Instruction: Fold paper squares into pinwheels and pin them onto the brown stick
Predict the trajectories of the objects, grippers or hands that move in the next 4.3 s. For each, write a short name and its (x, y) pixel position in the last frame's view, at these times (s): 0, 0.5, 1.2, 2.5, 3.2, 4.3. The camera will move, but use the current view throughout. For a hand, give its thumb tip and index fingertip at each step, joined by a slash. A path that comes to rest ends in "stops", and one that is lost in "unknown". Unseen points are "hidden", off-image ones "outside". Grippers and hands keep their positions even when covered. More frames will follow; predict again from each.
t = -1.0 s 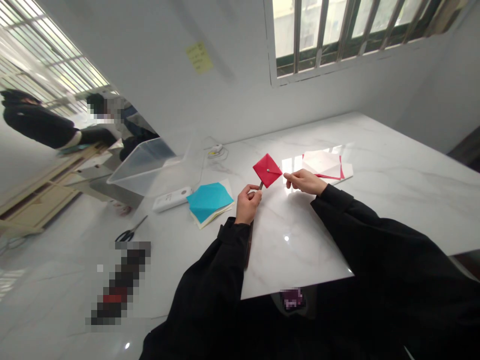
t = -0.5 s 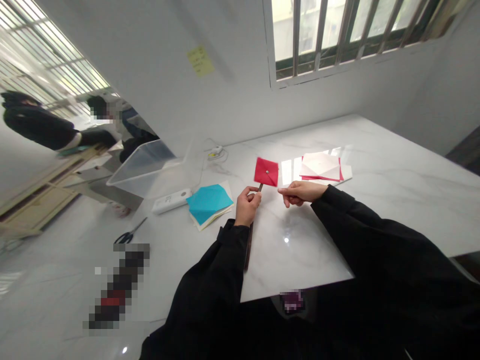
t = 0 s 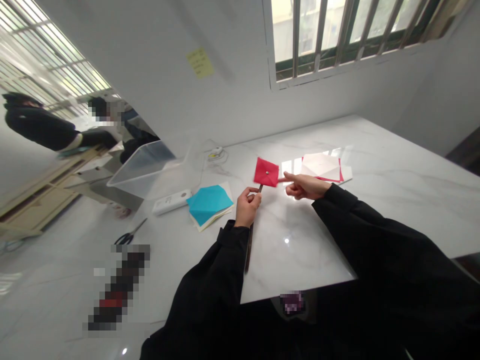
red paper pinwheel: (266, 172) (264, 170) (245, 164) (257, 188) (262, 192) (267, 185)
brown stick: (251, 231) (251, 228) (268, 216) (289, 248) (280, 249) (277, 237)
small metal pin: (267, 172) (265, 169) (246, 163) (257, 187) (264, 192) (269, 185)
left hand: (263, 194)/(259, 194) (261, 190)/(257, 192) (256, 188)/(254, 186) (255, 186)/(257, 183) (262, 190)/(263, 190) (264, 187)/(262, 181)
right hand: (283, 176)/(279, 189) (282, 177)/(283, 183) (266, 220)/(265, 229) (268, 188)/(268, 192) (267, 192)/(265, 191) (272, 187)/(273, 183)

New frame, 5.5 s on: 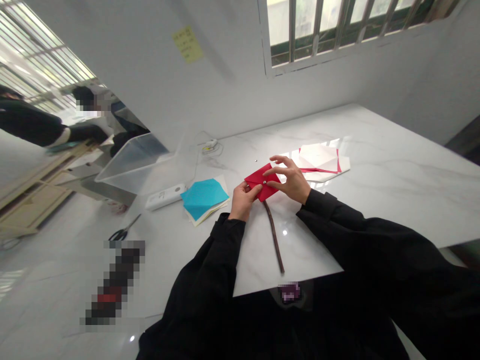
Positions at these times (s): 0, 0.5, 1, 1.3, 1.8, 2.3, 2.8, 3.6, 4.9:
red paper pinwheel: (263, 182) (262, 184) (263, 185) (258, 184) (249, 181) (250, 180) (238, 178) (254, 184) (257, 175)
small metal pin: (265, 182) (265, 184) (266, 184) (280, 196) (304, 214) hidden hidden hidden hidden
left hand: (264, 185)/(259, 178) (265, 186)/(260, 179) (265, 187)/(261, 179) (258, 187)/(254, 181) (249, 184)/(244, 180) (250, 183)/(245, 179) (239, 182)/(235, 178) (250, 178)/(245, 173) (253, 181)/(251, 172)
right hand: (268, 182)/(264, 177) (267, 186)/(264, 184) (266, 182)/(267, 182) (272, 178)/(274, 178) (285, 188)/(285, 189) (308, 219)/(304, 218) (284, 201)/(280, 206) (263, 174)/(263, 175) (262, 185)/(267, 161)

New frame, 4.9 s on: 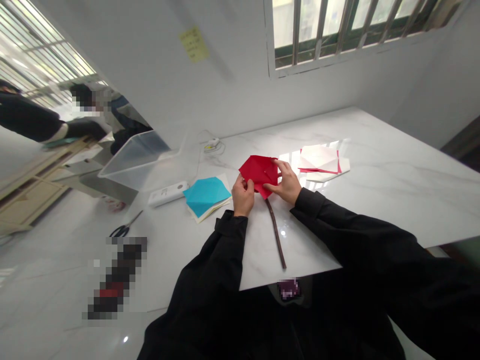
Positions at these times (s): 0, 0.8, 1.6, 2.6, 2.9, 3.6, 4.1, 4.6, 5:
red paper pinwheel: (259, 174) (260, 168) (264, 174) (168, 163) (203, 197) (210, 194) (207, 199) stops
white creased paper square: (319, 157) (319, 157) (319, 157) (319, 157) (319, 157) (318, 155) (322, 154) (282, 168) (275, 175)
left hand: (255, 180)/(253, 171) (256, 178)/(234, 164) (260, 184)/(255, 174) (176, 173)/(166, 154) (227, 207)/(222, 191) (215, 202)/(215, 194) (210, 207)/(215, 207) (229, 192)/(238, 192) (244, 183)/(253, 180)
right hand: (264, 183)/(269, 160) (280, 170)/(274, 166) (276, 165)/(273, 159) (270, 172)/(268, 165) (269, 177)/(265, 172) (310, 167)/(312, 162) (317, 160)/(314, 161) (300, 165)/(291, 167) (290, 171)/(283, 176)

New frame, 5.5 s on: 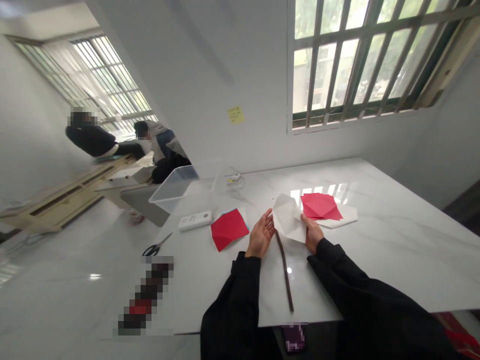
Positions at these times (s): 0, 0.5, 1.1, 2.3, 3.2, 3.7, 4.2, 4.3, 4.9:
white creased paper square: (289, 218) (281, 223) stops
left hand: (265, 216)/(273, 210) (280, 224)/(279, 221) (277, 223)/(276, 219) (279, 222)/(278, 219) (279, 221)/(279, 221) (280, 222)/(279, 221) (281, 222)/(279, 222) stops
right hand: (300, 215)/(295, 217) (288, 222)/(287, 227) (289, 222)/(291, 228) stops

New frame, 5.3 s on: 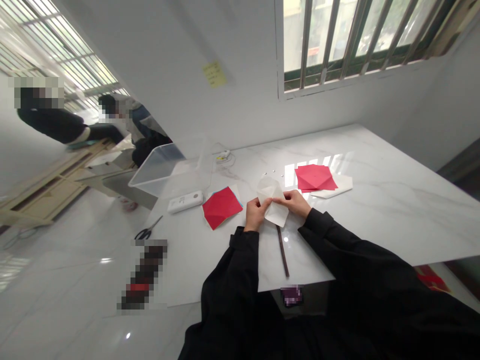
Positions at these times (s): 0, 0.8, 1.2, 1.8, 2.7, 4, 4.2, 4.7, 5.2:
white creased paper square: (273, 201) (274, 202) (279, 194) (282, 193) (277, 207) (270, 203) (268, 203) (267, 203) (265, 199)
left hand: (272, 198)/(272, 199) (263, 193)/(265, 197) (272, 197)/(270, 207) (276, 198)/(269, 210) (277, 203)/(276, 201) (270, 198)/(269, 198) (268, 197)/(268, 197) (265, 196)/(266, 197) (262, 194)/(263, 195)
right hand: (273, 199)/(277, 204) (274, 203)/(274, 204) (279, 194)/(278, 196) (281, 191)/(280, 192) (281, 190)/(282, 197) (277, 199)/(285, 205) (276, 202)/(284, 207) (275, 206)/(286, 211) (280, 205)/(274, 193)

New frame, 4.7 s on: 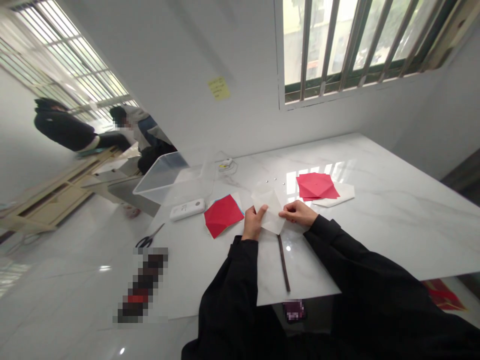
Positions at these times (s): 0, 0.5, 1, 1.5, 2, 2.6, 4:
white creased paper square: (269, 211) (267, 207) (267, 201) (271, 193) (270, 188) (272, 197) (269, 189)
left hand: (267, 204)/(268, 205) (264, 202)/(266, 203) (264, 201)/(263, 198) (265, 207)/(264, 201) (268, 204)/(267, 205) (273, 207)/(264, 196) (268, 204)/(264, 206)
right hand: (277, 214)/(288, 219) (282, 213)/(276, 201) (280, 209)/(277, 206) (283, 203)/(279, 198) (283, 203)/(279, 198) (283, 203)/(282, 203) (282, 202)/(283, 203)

